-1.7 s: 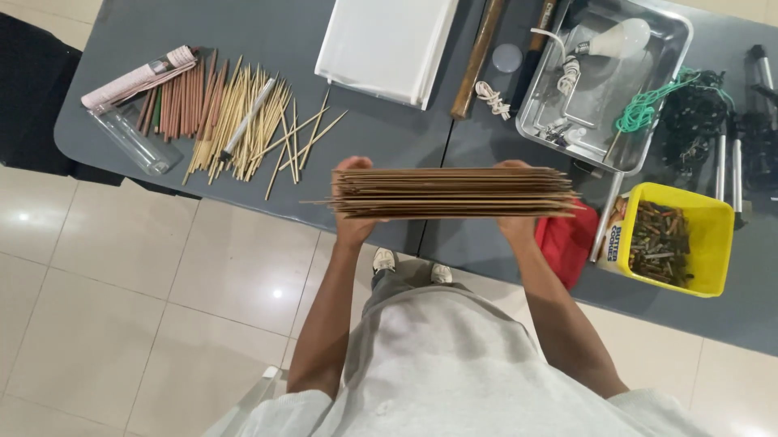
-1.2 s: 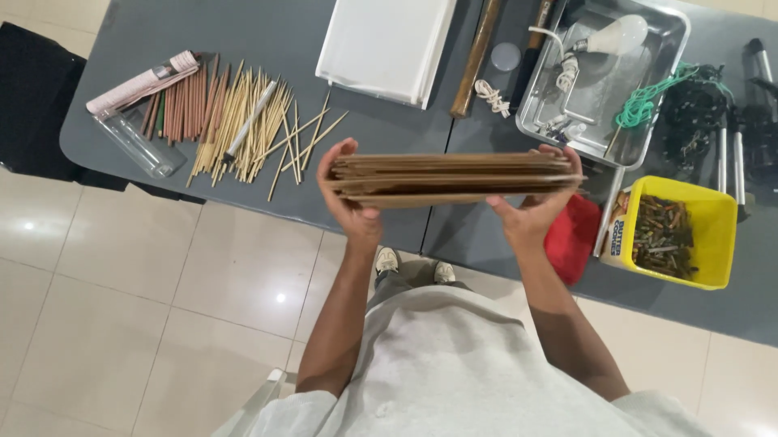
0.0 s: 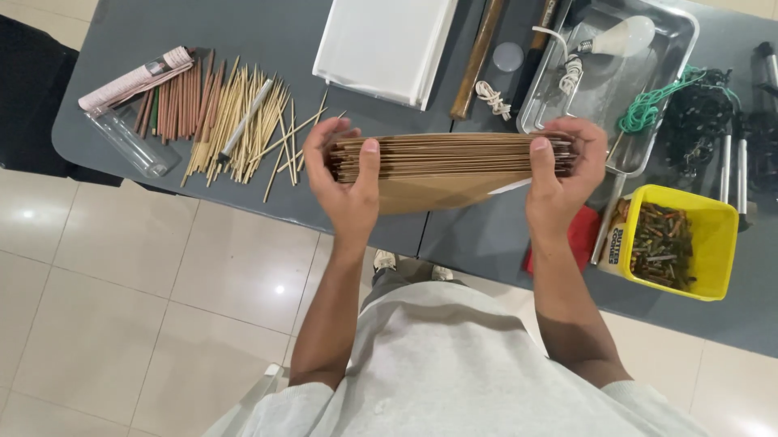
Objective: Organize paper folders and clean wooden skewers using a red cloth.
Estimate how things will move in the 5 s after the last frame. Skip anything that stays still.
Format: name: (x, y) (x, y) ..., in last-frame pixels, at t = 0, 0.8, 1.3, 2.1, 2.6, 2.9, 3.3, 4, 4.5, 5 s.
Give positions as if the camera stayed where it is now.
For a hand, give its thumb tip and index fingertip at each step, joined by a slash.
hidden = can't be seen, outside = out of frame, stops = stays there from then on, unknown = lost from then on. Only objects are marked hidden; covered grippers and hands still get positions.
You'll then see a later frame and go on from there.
stack of brown paper folders: (450, 164) (448, 167) (448, 169) (436, 164) (418, 203) (421, 181) (424, 175) (417, 183) (411, 184) (411, 184)
red cloth: (576, 240) (576, 240) (576, 240) (576, 240) (576, 240) (576, 240) (576, 240) (560, 226) (573, 224) (418, 185)
silver metal tube: (246, 119) (246, 119) (246, 119) (246, 119) (246, 119) (246, 119) (246, 119) (246, 119) (246, 119) (256, 106)
left hand: (371, 144)/(338, 123) (358, 142)/(349, 130) (361, 159)/(354, 146) (388, 191)/(373, 194) (382, 204)/(359, 215) (386, 183)/(357, 189) (390, 181)/(364, 177) (382, 247)/(349, 222) (343, 247)/(336, 238) (249, 132)/(243, 124)
right hand: (537, 137)/(557, 126) (546, 135)/(547, 124) (556, 168)/(547, 134) (480, 184)/(478, 186) (454, 203)/(462, 221) (453, 186)/(466, 201) (457, 187)/(473, 197) (522, 224)/(577, 211) (568, 222)/(572, 214) (401, 187)/(418, 177)

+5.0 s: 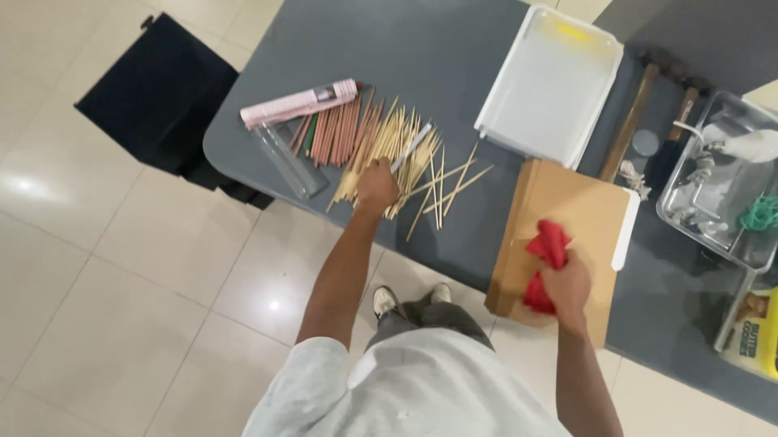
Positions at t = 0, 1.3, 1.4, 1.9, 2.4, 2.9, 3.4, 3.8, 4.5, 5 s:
red cloth: (547, 259) (437, 170) (443, 175) (400, 227) (471, 249) (468, 245) (483, 252) (485, 256) (486, 262) (491, 261)
silver metal tube: (406, 153) (395, 180) (388, 182) (415, 167) (484, 198) (481, 200) (495, 204) stops
small bunch of wooden skewers: (445, 187) (445, 187) (445, 187) (445, 187) (445, 187) (440, 187) (434, 176) (436, 181) (458, 167) (454, 193)
left hand: (389, 175)/(385, 166) (375, 194)/(382, 188) (363, 197)/(369, 198) (379, 198)/(384, 213) (409, 237)/(410, 217) (442, 217)/(426, 181) (424, 197)/(419, 175) (423, 194)/(417, 194) (466, 178)/(454, 185) (465, 195)/(462, 198)
right hand: (543, 260)/(559, 253) (440, 136)/(440, 134) (443, 140)/(443, 136) (382, 203)/(388, 200) (463, 221)/(480, 224) (473, 234)/(486, 223) (479, 238)/(494, 232) (480, 242)/(493, 234) (480, 251)/(492, 241) (486, 249)/(496, 240)

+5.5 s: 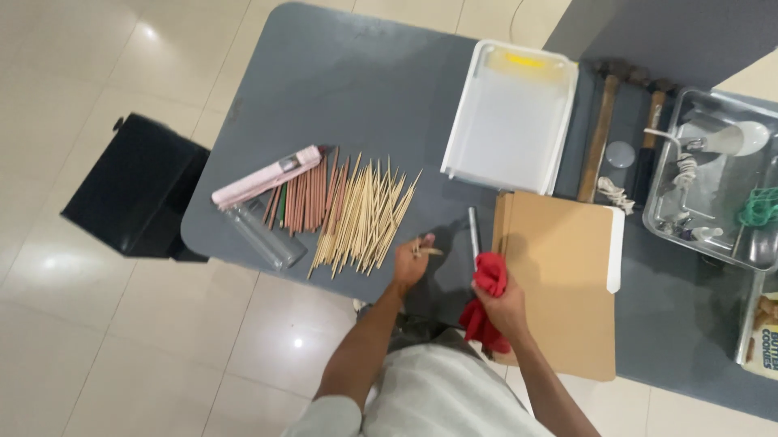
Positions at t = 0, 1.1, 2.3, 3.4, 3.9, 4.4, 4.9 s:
red cloth: (487, 295) (376, 224) (353, 297) (470, 323) (485, 315) (437, 282) (429, 307)
small bunch of wooden skewers: (424, 250) (309, 239) (268, 245) (427, 231) (447, 239) stops
left hand: (431, 239)/(426, 246) (344, 262)/(351, 253) (254, 203)/(276, 229) (422, 240)/(422, 247) (416, 226)/(397, 204) (389, 231)/(373, 213) (381, 226)/(373, 213)
right hand: (476, 280)/(485, 266) (359, 202)/(369, 198) (341, 283)/(352, 275) (456, 310)/(464, 307) (476, 296)/(482, 294) (423, 267)/(429, 260) (415, 290)/(428, 286)

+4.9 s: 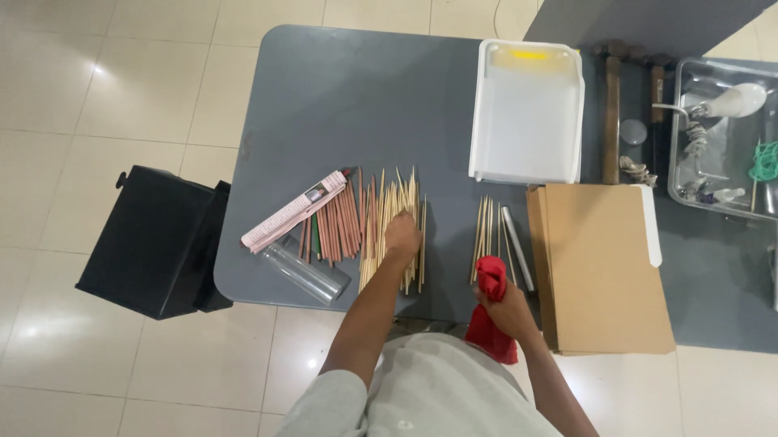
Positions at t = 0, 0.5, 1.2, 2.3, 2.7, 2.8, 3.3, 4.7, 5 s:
red cloth: (491, 303) (499, 297) (560, 276) (547, 263) (551, 262) (550, 267) (547, 272) (448, 247) (459, 238)
small bunch of wooden skewers: (405, 212) (395, 199) (377, 171) (481, 237) (494, 239) (494, 241) (497, 251) (453, 215) (434, 225)
left hand: (414, 229)/(403, 217) (400, 213)/(394, 216) (399, 192)/(396, 193) (494, 248)/(492, 249) (501, 256)/(502, 253) (502, 255)/(500, 255) (505, 252)/(495, 256) (430, 295)/(432, 280) (415, 289)/(417, 277)
right hand: (475, 289)/(484, 282) (483, 281)/(493, 270) (543, 264)/(543, 253) (530, 255)/(529, 242) (532, 260)/(527, 236) (530, 265)/(524, 237) (527, 271)/(525, 230) (429, 224)/(436, 221) (456, 211)/(450, 199)

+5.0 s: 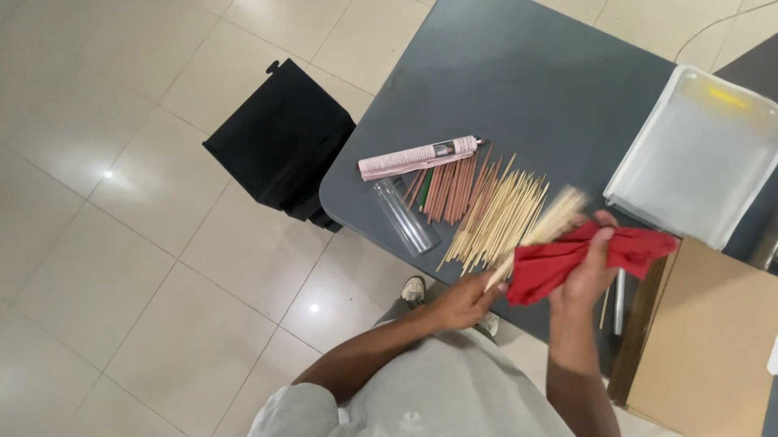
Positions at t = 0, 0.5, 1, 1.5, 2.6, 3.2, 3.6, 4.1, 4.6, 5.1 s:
red cloth: (583, 257) (557, 292) (573, 328) (637, 371) (602, 326) (580, 271) (562, 238) (657, 266) (709, 320) outside
small bunch of wooden skewers: (536, 237) (569, 246) (503, 247) (610, 276) (618, 272) hidden hidden hidden hidden hidden
small bunch of wooden skewers: hidden hidden hidden hidden (488, 220) (504, 194) (577, 199) (642, 249) (683, 297) (703, 336)
left hand: (502, 287)/(506, 277) (522, 301)/(534, 275) (504, 209)/(519, 225) (653, 304)/(644, 306) (497, 241)/(489, 227) (494, 219)/(490, 218) (542, 257)/(536, 218) (563, 289)/(590, 270) (628, 328)/(647, 311) (679, 351)/(652, 353)
right hand: (597, 230)/(591, 217) (546, 266)/(553, 259) (548, 313)/(552, 305) (622, 348)/(625, 330) (602, 315)/(620, 300) (595, 257)/(598, 243) (561, 211)/(568, 194) (672, 238)/(658, 237) (715, 293)/(709, 282) outside

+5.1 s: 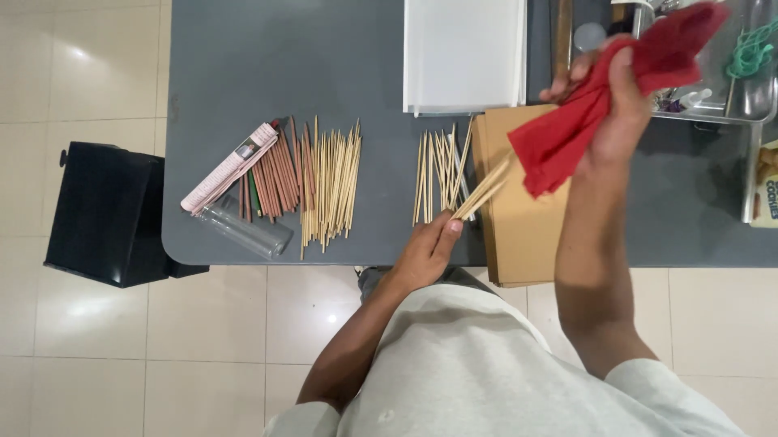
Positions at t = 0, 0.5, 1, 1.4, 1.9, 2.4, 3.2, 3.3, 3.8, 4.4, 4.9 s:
red cloth: (608, 95) (497, 160) (361, 206) (396, 214) (449, 215) (456, 194) (402, 149) (414, 138) (426, 173) (384, 200) (363, 164)
small bunch of wooden skewers: (479, 197) (458, 216) (310, 156) (381, 166) (450, 166) hidden hidden hidden hidden hidden hidden
small bunch of wooden skewers: hidden hidden hidden hidden (344, 173) (358, 161) (389, 154) (401, 162) (264, 141) (334, 168) (357, 126)
left hand: (459, 222)/(454, 233) (458, 225)/(451, 231) (315, 169)/(330, 146) (352, 193)/(339, 183) (364, 195)/(352, 193) (356, 188)/(355, 187) (409, 181)/(394, 163) (412, 183)/(402, 177) (325, 147)/(339, 160) (351, 156)/(344, 171) (355, 170)/(346, 152)
right hand: (615, 59)/(594, 60) (485, 140)/(481, 126) (346, 191)/(344, 181) (383, 195)/(388, 189) (449, 199)/(463, 193) (457, 168)/(470, 157) (374, 131)/(381, 113) (387, 112)/(397, 103) (425, 125)/(406, 121) (375, 151)/(352, 147) (349, 139)/(338, 109)

